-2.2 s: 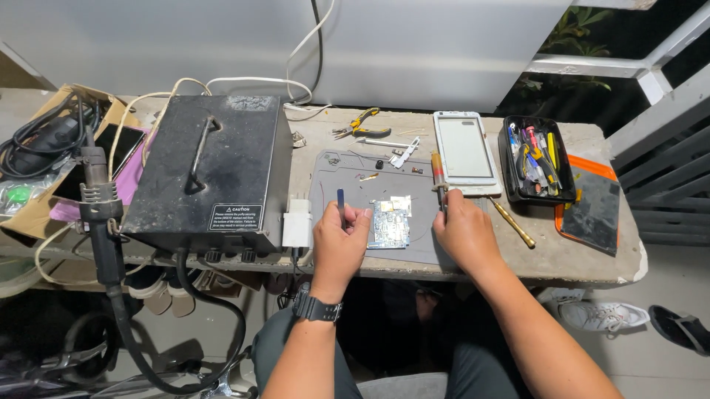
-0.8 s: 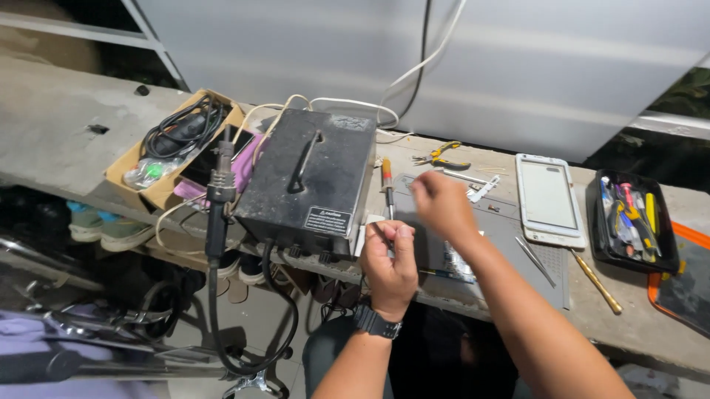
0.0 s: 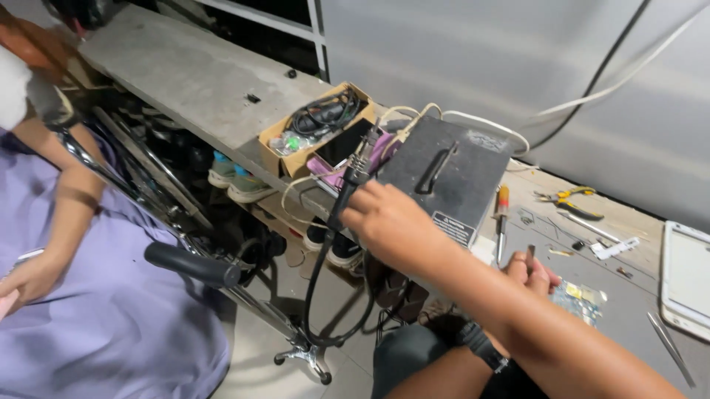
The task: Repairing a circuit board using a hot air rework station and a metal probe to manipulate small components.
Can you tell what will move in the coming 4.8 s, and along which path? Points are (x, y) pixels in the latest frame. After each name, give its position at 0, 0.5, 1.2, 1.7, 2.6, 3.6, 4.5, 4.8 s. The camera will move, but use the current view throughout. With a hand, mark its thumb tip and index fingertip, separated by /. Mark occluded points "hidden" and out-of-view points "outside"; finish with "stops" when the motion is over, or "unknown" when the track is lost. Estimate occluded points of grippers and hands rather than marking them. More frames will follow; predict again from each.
black hot air gun with hose: (353, 181) (356, 178) (495, 162) (606, 156) (676, 237) (664, 244) (650, 241) (649, 239)
dark metal tweezers: (530, 259) (533, 259) (527, 256) (522, 255) hidden (519, 250) stops
left hand: (542, 267)/(548, 279) (540, 280)/(547, 286) (539, 269)/(548, 282) (533, 265)/(543, 281) (548, 266)/(556, 266) (536, 266)/(533, 253) (525, 275)/(527, 270) (541, 272)/(535, 264)
right hand: (351, 223)/(351, 224) (337, 229)/(329, 230) (417, 177)/(382, 151) (616, 184)/(619, 119) (695, 226)/outside (688, 230)/outside (669, 228)/(702, 198) (664, 226)/(694, 196)

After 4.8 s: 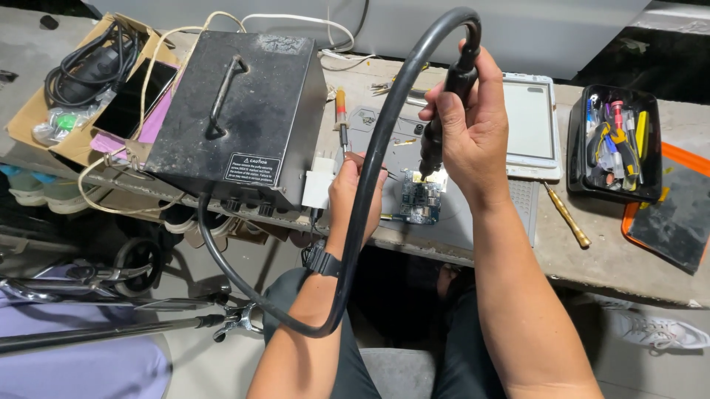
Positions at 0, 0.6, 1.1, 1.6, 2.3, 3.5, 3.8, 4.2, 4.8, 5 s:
dark metal tweezers: (359, 161) (357, 162) (358, 162) (362, 163) (382, 149) (371, 154) (387, 170) (386, 165) (374, 155) (381, 164)
left hand: (382, 174)/(377, 168) (381, 175)/(374, 171) (382, 175)/(373, 171) (379, 177)/(376, 164) (385, 154)/(389, 143) (384, 163)/(386, 159) (385, 169)/(383, 167) (384, 168)/(388, 160) (389, 167)/(391, 158) (383, 170)/(386, 155)
right hand: (445, 91)/(464, 47) (439, 95)/(458, 49) (440, 98)/(458, 53) (447, 94)/(466, 50) (449, 90)/(476, 45) (440, 99)/(460, 52) (444, 98)/(471, 53) (441, 95)/(463, 50) (454, 93)/(480, 48) (441, 95)/(462, 49)

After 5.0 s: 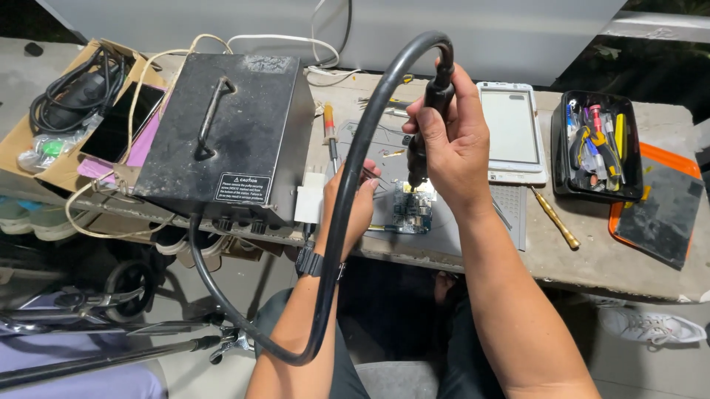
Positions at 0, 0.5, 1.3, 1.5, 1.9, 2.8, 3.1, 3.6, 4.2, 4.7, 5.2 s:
right hand: (424, 108)/(441, 63) (428, 107)/(448, 63) (428, 110)/(454, 66) (428, 108)/(451, 64) (432, 108)/(461, 62) (424, 117)/(451, 71) (428, 116)/(454, 71) (438, 111)/(461, 64) (441, 110)/(463, 65) (435, 114)/(458, 67) (437, 110)/(464, 62)

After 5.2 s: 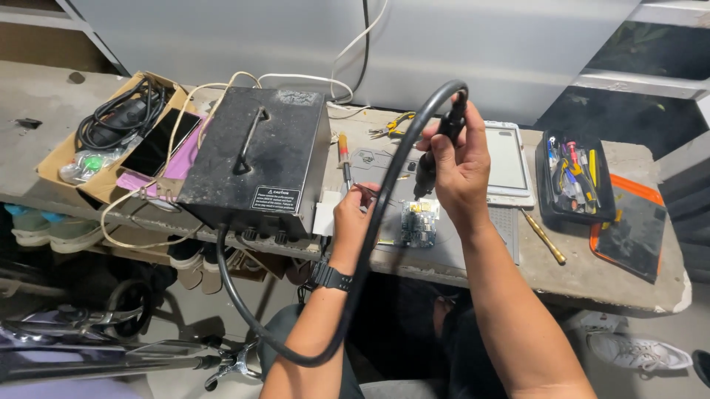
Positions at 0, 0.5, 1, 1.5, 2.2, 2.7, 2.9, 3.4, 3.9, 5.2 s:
black hot air gun with hose: (439, 146) (432, 150) (430, 149) (428, 150) (425, 150) (424, 152) (428, 150) (428, 151) (427, 151) (432, 148)
dark metal tweezers: (369, 193) (386, 196) (384, 191) (380, 193) (387, 197) (372, 191) (372, 191) (383, 196) stops
left hand: (379, 200)/(377, 190) (398, 202)/(393, 195) (394, 202)/(393, 193) (391, 202)/(387, 192) (390, 201)/(385, 196) (386, 202)/(383, 193) (388, 200)/(381, 190) (386, 202)/(384, 191) (388, 203)/(383, 198) (389, 200)/(387, 191)
right hand: (439, 135)/(461, 98) (429, 141)/(448, 103) (428, 137)/(445, 99) (426, 137)/(444, 99) (423, 140)/(440, 103) (424, 141)/(439, 101) (428, 141)/(445, 104) (424, 143)/(441, 106) (426, 143)/(442, 106) (431, 138)/(448, 102)

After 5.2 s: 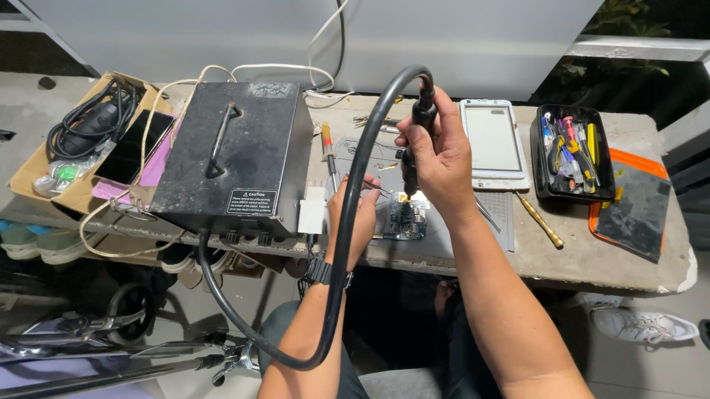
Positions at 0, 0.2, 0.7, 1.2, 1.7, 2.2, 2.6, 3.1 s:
dark metal tweezers: (373, 186) (375, 186) (376, 181) (374, 179) (371, 177) (375, 185) (372, 183) (360, 177)
right hand: (414, 125)/(430, 85) (420, 123)/(440, 85) (420, 122)/(440, 83) (419, 123)/(436, 83) (418, 124)/(435, 83) (420, 124)/(441, 85) (417, 123)/(432, 85) (425, 121)/(447, 84)

